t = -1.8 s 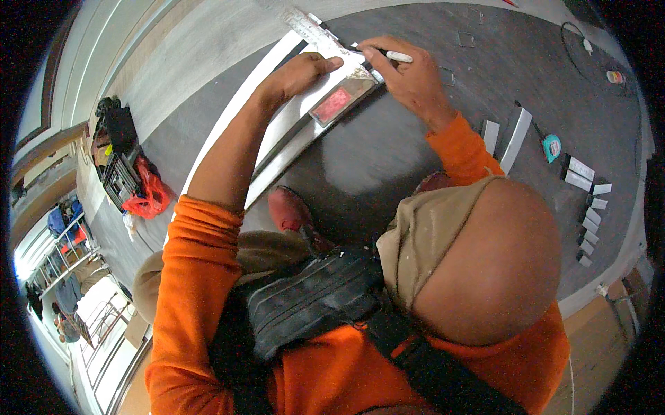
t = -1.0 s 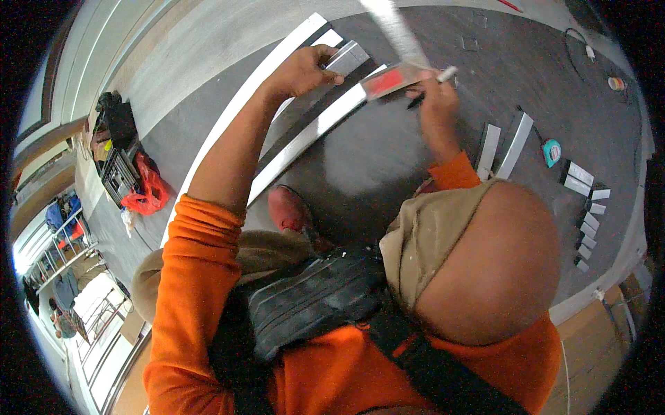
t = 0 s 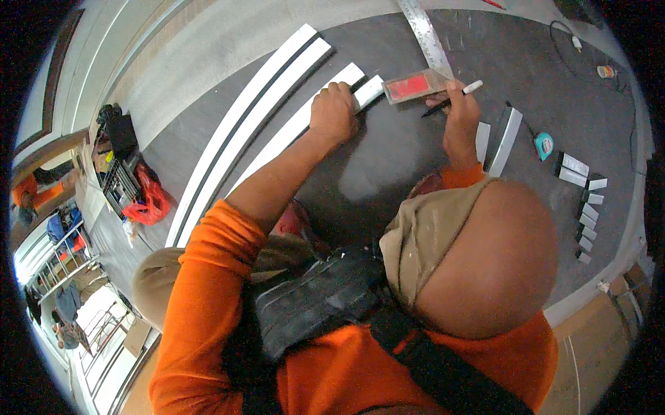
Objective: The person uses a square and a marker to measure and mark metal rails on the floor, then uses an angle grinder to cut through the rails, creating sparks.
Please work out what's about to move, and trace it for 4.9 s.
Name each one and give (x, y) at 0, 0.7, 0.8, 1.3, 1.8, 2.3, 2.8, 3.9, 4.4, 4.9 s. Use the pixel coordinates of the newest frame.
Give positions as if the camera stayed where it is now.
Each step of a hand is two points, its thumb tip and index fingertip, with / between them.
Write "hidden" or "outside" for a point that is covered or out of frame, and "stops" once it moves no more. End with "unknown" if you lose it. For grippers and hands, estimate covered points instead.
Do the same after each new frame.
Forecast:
metal try square with red label: (435, 62) (356, 79) (357, 80) (360, 82) (361, 85) (363, 83) (364, 93) stops
black marker with white end: (453, 99) (389, 111) (389, 111) (390, 112) (407, 74) (419, 90) (402, 117) (389, 114) stops
long silver metal rail: (362, 96) (281, 154) (282, 154) (287, 150) (286, 150) (288, 148) (286, 155) stops
left hand: (348, 111)/(340, 93) (364, 79)/(350, 83) (361, 78)/(348, 86) (360, 79)/(354, 89) (359, 78)/(347, 90) (362, 76)/(349, 87) (364, 103)/(359, 83) (357, 85)/(356, 96) (355, 86)/(351, 94) (355, 84)/(357, 91)
right hand: (452, 81)/(437, 80) (379, 97)/(370, 99) (378, 98)/(370, 100) (381, 97)/(370, 101) (402, 69)/(396, 65) (410, 84)/(406, 82) (392, 108)/(387, 107) (381, 101)/(377, 94) stops

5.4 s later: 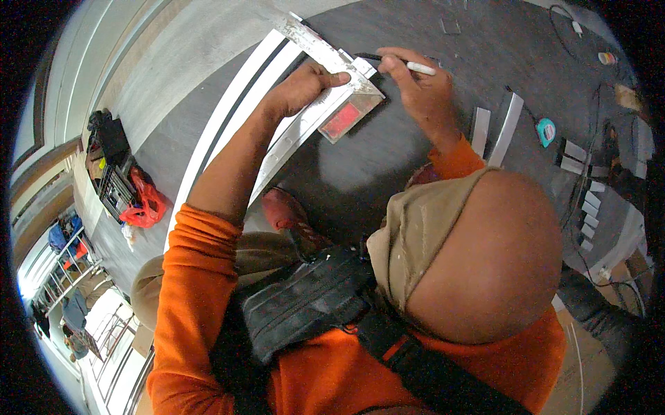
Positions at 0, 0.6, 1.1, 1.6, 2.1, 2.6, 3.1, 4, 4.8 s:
metal try square with red label: (356, 81) (360, 80) (357, 78) (356, 77) (353, 83) (347, 89) (343, 90) (347, 90) (349, 88)
black marker with white end: (397, 62) (426, 81) (430, 91) (412, 89) (383, 114) (374, 121) (372, 121) (412, 83) (381, 78)
left hand: (354, 77)/(347, 87) (354, 78)/(346, 83) (348, 73)/(334, 90) (349, 71)/(336, 90) (347, 80)/(343, 78) (343, 98)/(343, 91) (339, 93)/(343, 91) (343, 90)/(346, 85) (345, 91)/(346, 86)
right hand: (391, 60)/(385, 55) (414, 70)/(409, 74) (420, 76)/(410, 80) (401, 83)/(397, 77) (373, 100)/(363, 103) (363, 106)/(353, 109) (359, 106)/(350, 111) (407, 77)/(398, 74) (371, 81)/(366, 71)

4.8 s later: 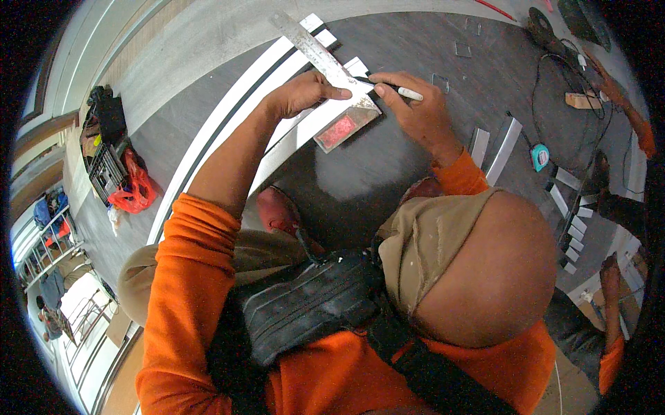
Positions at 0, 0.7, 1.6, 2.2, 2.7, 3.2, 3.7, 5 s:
metal try square with red label: (356, 94) (355, 95) (351, 99) (346, 100) (348, 96) (357, 103) (355, 103) (228, 35)
black marker with white end: (391, 87) (391, 89) (387, 120) (379, 126) (378, 122) (428, 109) (407, 107) (406, 33)
left hand: (352, 96)/(353, 92) (352, 94)/(355, 91) (342, 113)/(350, 97) (342, 110)/(340, 105) (341, 98)/(337, 107) (350, 106)/(341, 107) (349, 107)/(345, 103) (240, 28)/(235, 36)
right hand: (381, 89)/(377, 79) (385, 88)/(379, 80) (373, 115)/(366, 113) (366, 117)/(360, 114) (365, 112)/(357, 112) (420, 97)/(408, 96) (396, 101)/(391, 99) (401, 32)/(417, 44)

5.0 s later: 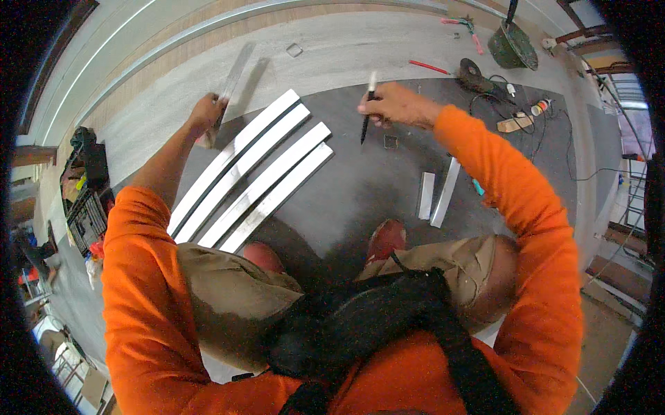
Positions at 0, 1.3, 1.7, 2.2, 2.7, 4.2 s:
metal try square with red label: (222, 102) (229, 139) stops
black marker with white end: (368, 108) (359, 43) (343, 53) (363, 119) (401, 151) (401, 151)
small white marker cap: hidden (301, 89) (317, 83) (351, 140) (396, 166) (396, 166)
long silver metal rail: (249, 193) (249, 193) (249, 193) (249, 193) (250, 196) (244, 233)
angle grinder: (482, 82) (482, 82) (482, 82) (482, 82) (482, 82) (501, 107)
left hand: (230, 96)/(224, 102) (300, 97)/(298, 102) (316, 91)/(314, 94) (289, 137)/(286, 131) (254, 208)/(248, 194) (246, 246)/(234, 224)
right hand: (364, 107)/(375, 115) (360, 34)/(352, 46) (342, 43)/(337, 54) (356, 109)/(358, 119) (279, 223)/(275, 202) (506, 111)/(507, 93)

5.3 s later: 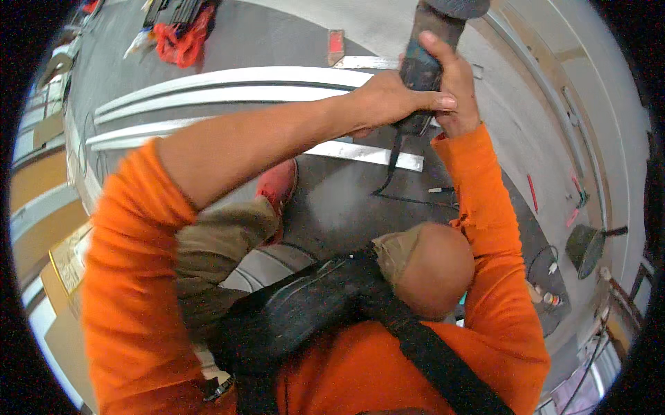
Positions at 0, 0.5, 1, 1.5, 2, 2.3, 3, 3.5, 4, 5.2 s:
angle grinder: (428, 57) (459, 200) (464, 295) (442, 231) (404, 179) (415, 181) (422, 194) (415, 202) (412, 223) (457, 236)
beige power strip: (534, 294) (534, 294) (534, 294) (534, 294) (516, 286) (510, 283) (505, 279) (509, 280) (515, 294) (510, 294)
left hand: (446, 108)/(430, 108) (394, 197)/(388, 176) (404, 235)/(401, 210) (373, 199)/(367, 181) (343, 175)/(335, 159) (351, 175)/(344, 159) (354, 180)/(345, 168) (360, 192)/(354, 171) (387, 215)/(377, 191) (436, 245)/(430, 214)
right hand: (440, 41)/(415, 49) (400, 160)/(411, 140) (423, 221)/(434, 188) (487, 259)/(492, 263) (507, 277)/(505, 275) (498, 274)/(490, 269) (511, 296)/(524, 291) (517, 282)/(521, 280) (515, 301)/(525, 298) (520, 292)/(526, 289)

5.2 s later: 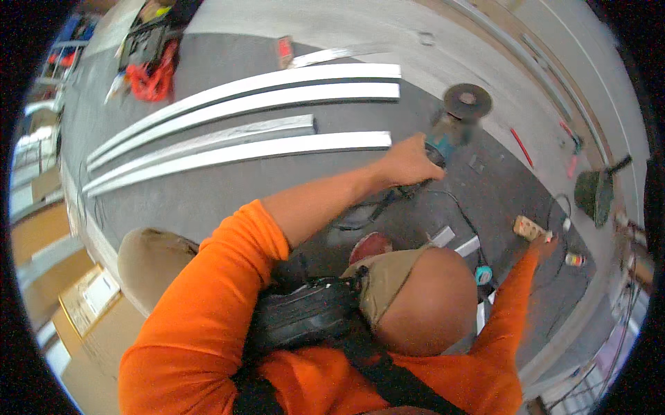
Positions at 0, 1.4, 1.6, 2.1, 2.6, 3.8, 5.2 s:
long silver metal rail: (192, 143) (120, 159) (123, 185) (154, 192) (152, 192) (130, 150) (141, 161)
angle grinder: (447, 137) (357, 31) (294, 59) (307, 126) (306, 127) (259, 101) (264, 121)
left hand: (435, 175)/(419, 151) (156, 152)/(147, 131) (153, 179)/(145, 164) (179, 191)/(158, 191) (154, 186)/(163, 175) (121, 153)/(138, 130) (136, 173)/(143, 145)
right hand: (541, 224)/(546, 221) (339, 28)/(342, 47) (280, 65)/(296, 67) (300, 135)/(311, 123) (302, 139)/(313, 124) (253, 124)/(264, 96) (261, 142)/(270, 119)

